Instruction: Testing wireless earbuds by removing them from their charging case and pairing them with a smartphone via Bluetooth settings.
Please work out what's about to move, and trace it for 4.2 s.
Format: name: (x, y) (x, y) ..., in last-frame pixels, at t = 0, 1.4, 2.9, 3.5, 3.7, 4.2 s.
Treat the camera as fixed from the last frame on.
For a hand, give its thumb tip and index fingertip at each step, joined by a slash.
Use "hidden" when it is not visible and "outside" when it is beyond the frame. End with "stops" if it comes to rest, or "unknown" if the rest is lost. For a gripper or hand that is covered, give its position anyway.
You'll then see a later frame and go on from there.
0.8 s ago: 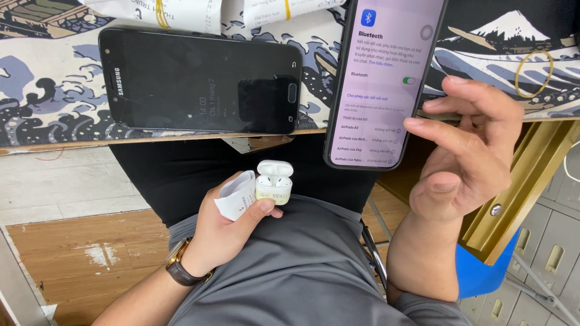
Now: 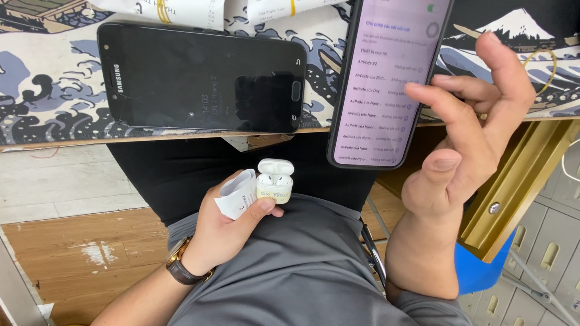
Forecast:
right hand: (451, 159)/(412, 84) (513, 140)/(451, 40) (411, 108)/(438, 47) (413, 99)/(461, 23) (382, 70)/outside (446, 86)/(469, 20)

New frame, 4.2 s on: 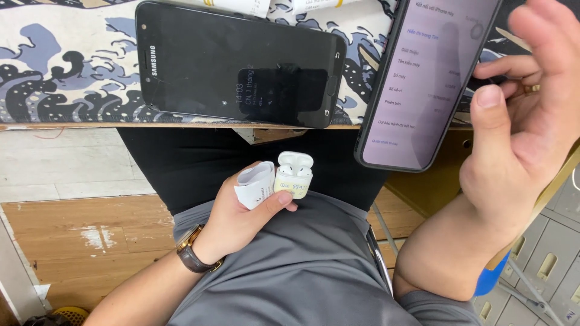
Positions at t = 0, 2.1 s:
right hand: (492, 88)/(521, 21) (551, 52)/(509, 41)

